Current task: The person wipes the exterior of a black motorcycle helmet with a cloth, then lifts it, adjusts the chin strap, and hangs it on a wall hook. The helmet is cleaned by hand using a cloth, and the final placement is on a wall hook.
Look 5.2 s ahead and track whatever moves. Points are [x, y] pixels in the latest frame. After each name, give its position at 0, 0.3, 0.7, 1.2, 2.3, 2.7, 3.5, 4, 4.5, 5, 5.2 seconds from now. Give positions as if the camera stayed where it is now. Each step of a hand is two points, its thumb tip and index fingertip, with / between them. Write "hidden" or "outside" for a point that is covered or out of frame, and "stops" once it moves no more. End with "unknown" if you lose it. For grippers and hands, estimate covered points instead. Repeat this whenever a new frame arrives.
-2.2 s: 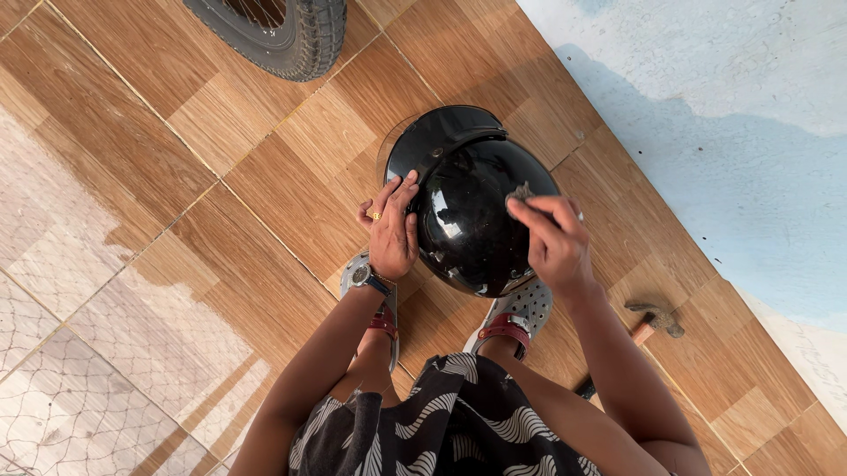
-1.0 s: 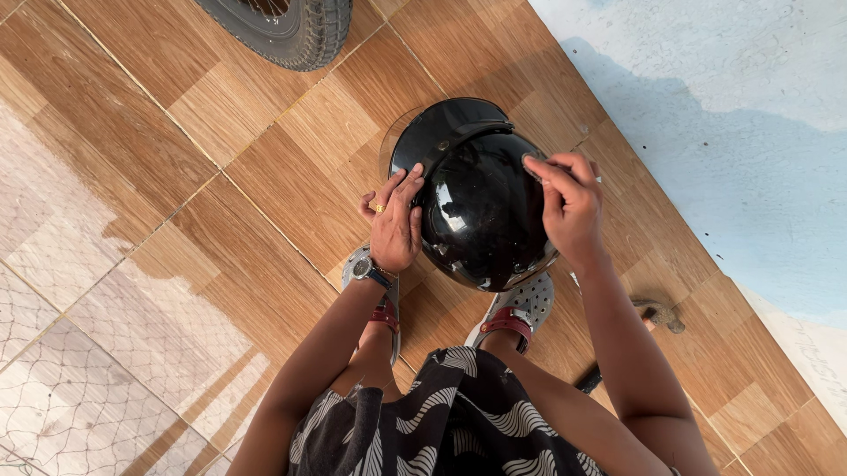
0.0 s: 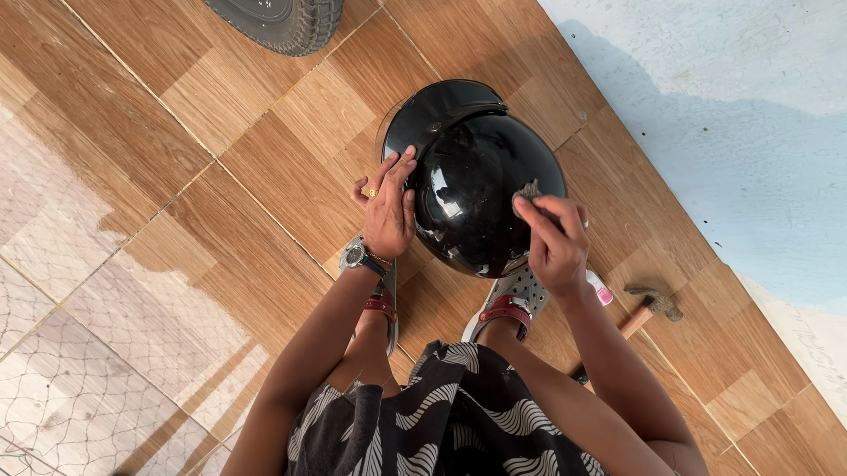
purple-grey cloth: [531, 194] [526, 239] [528, 195] [519, 189] [506, 190] [503, 186] [513, 220] [499, 199] [498, 210] [486, 195] [511, 225]
right hand: [532, 218]/[518, 206] [506, 248]/[483, 244] [531, 217]/[513, 207] [525, 213]/[503, 208] [518, 215]/[491, 206] [518, 208]/[490, 201] [506, 229]/[477, 223] [520, 219]/[490, 213] [508, 225]/[482, 222] [505, 217]/[475, 212] [488, 241]/[461, 235]

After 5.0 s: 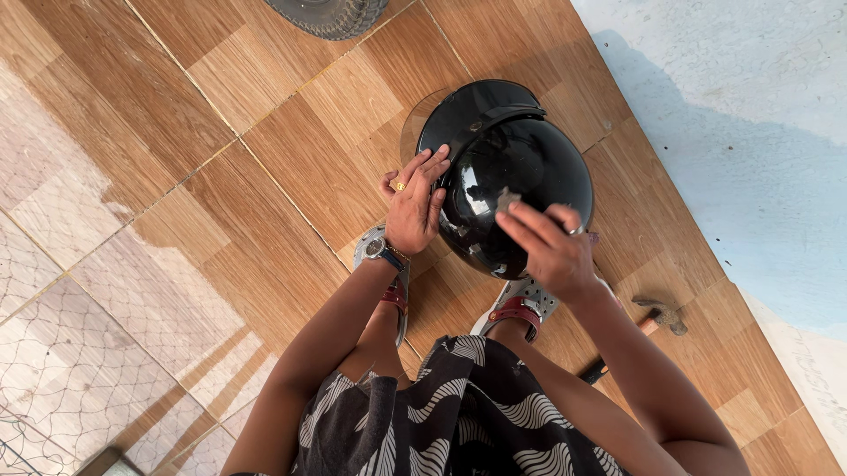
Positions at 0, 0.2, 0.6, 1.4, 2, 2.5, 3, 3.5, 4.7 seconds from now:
purple-grey cloth: [512, 204] [534, 238] [553, 242] [522, 213] [552, 232] [560, 236] [563, 232] [559, 232] [508, 186]
left hand: [442, 188]/[447, 163] [442, 187]/[446, 163] [445, 187]/[448, 162] [445, 189]/[449, 163] [444, 191]/[449, 163] [439, 196]/[453, 164] [435, 212]/[454, 168] [431, 210]/[453, 169] [427, 209]/[449, 168]
right hand: [528, 228]/[500, 219] [508, 250]/[483, 241] [504, 253]/[482, 240] [516, 227]/[489, 214] [495, 235]/[474, 219] [490, 234]/[470, 216] [488, 219]/[468, 201] [480, 215]/[463, 195] [536, 212]/[499, 197]

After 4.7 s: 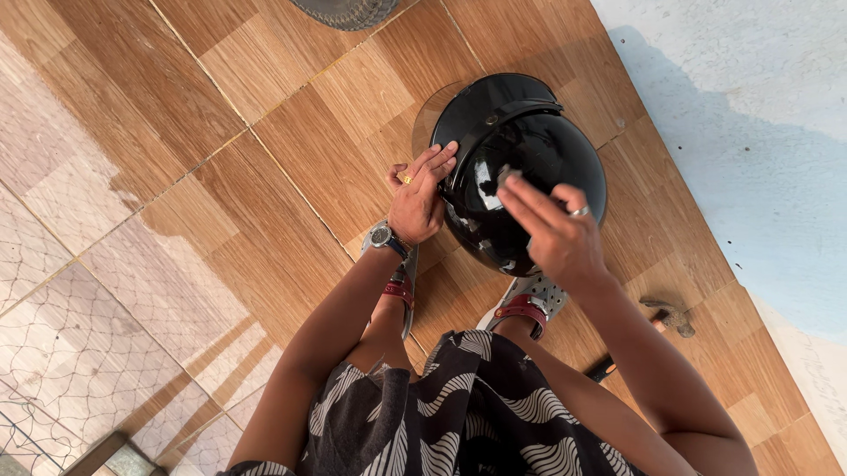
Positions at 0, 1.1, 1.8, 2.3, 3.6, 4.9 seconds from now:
purple-grey cloth: [513, 180] [546, 166] [567, 141] [570, 232] [574, 185] [567, 158]
left hand: [430, 202]/[454, 160] [425, 201]/[450, 160] [445, 161]/[426, 130] [434, 152]/[406, 137] [430, 155]/[412, 155] [432, 156]/[415, 155]
right hand: [540, 207]/[504, 191] [576, 196]/[538, 174] [580, 178]/[555, 143] [575, 169]/[549, 135] [529, 112]/[528, 108] [538, 117]/[544, 114]

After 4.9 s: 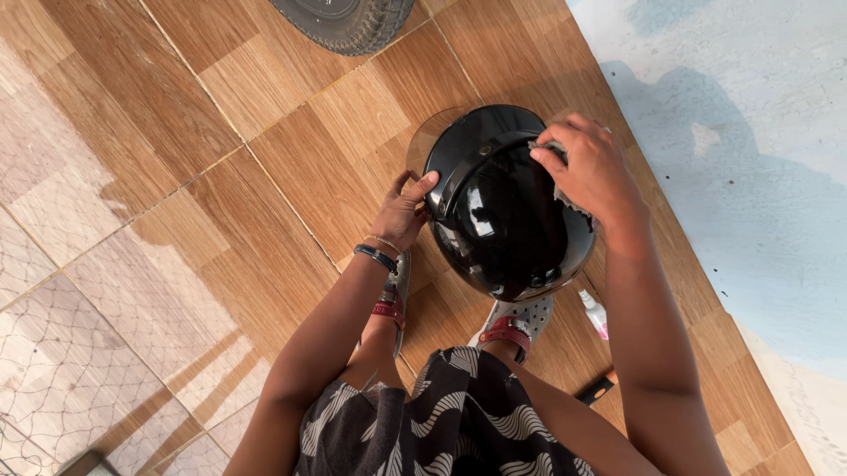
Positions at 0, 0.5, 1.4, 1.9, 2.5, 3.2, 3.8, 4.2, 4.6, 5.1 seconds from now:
purple-grey cloth: [565, 189] [567, 172] [557, 137] [559, 153] [532, 144] [557, 141] [511, 151] [540, 159] [537, 156] [521, 150]
right hand: [538, 148]/[544, 145] [532, 140]/[539, 136] [530, 138]/[535, 131] [558, 148]/[552, 141] [521, 140]/[523, 138] [537, 138]/[537, 137] [512, 148]/[503, 149] [478, 180]/[463, 180] [471, 183]/[459, 184] [458, 194]/[450, 197]

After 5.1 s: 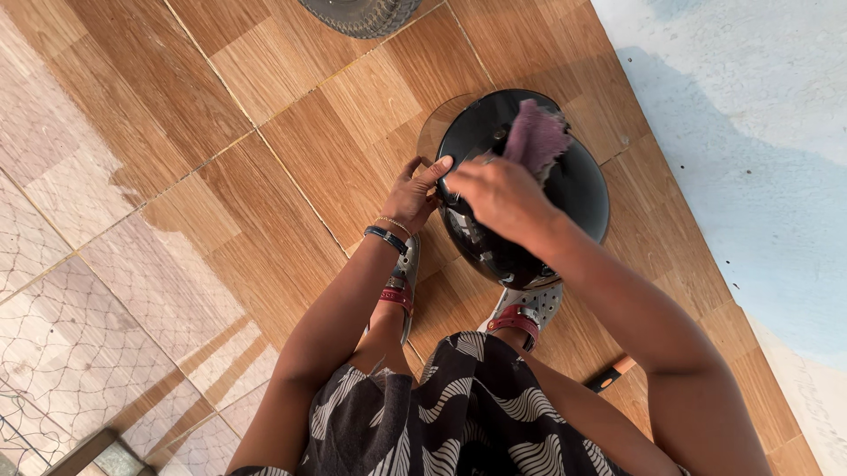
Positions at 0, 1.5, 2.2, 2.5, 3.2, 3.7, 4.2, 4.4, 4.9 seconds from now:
purple-grey cloth: [535, 138] [518, 140] [526, 128] [547, 124] [569, 128] [521, 169] [565, 187] [593, 198] [630, 222]
left hand: [444, 163]/[422, 158] [440, 160]/[419, 156] [441, 161]/[419, 155] [440, 159]/[418, 154] [438, 159]/[415, 156] [438, 161]/[413, 159] [438, 155]/[410, 159] stops
right hand: [469, 181]/[461, 184] [460, 190]/[457, 193] [465, 180]/[460, 182] [525, 126]/[530, 121] [492, 142]/[494, 140] [456, 228]/[450, 224] [509, 250]/[508, 250] [538, 247]/[538, 248] [653, 189]/[659, 181]

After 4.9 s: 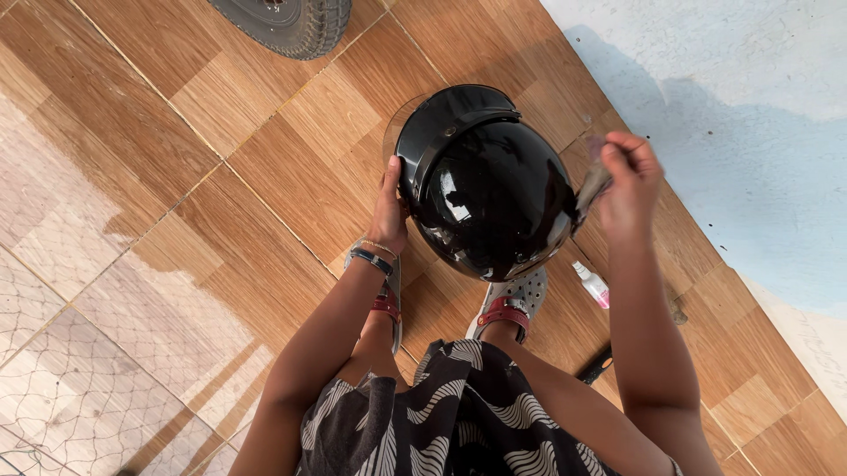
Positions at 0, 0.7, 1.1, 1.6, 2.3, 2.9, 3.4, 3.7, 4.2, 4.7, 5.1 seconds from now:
black motorcycle helmet: [483, 181] [471, 183] [466, 177] [461, 140] [467, 141] [469, 131] [491, 114] [502, 116] [507, 104] [517, 112] [516, 107]
purple-grey cloth: [592, 185] [481, 138] [566, 164] [499, 130] [585, 119] [577, 99] [602, 93] [578, 150] [547, 241] [536, 116] [490, 204]
left hand: [391, 161]/[403, 162] [391, 165]/[375, 153] [378, 166]/[368, 156] [374, 153]/[359, 140] [389, 168]/[369, 162] [395, 157]/[399, 150] [435, 126]/[386, 148] [442, 107]/[398, 126] [446, 80]/[453, 89] [441, 71]/[448, 64] [452, 72]/[457, 71]
right hand: [605, 148]/[607, 139] [514, 161]/[494, 137] [581, 142]/[571, 132] [459, 151]/[456, 113] [593, 124]/[595, 92] [574, 142]/[571, 112] [624, 93]/[615, 67] [517, 168]/[487, 162] [565, 216]/[545, 218] [515, 150]/[499, 118] [465, 224]/[454, 201]

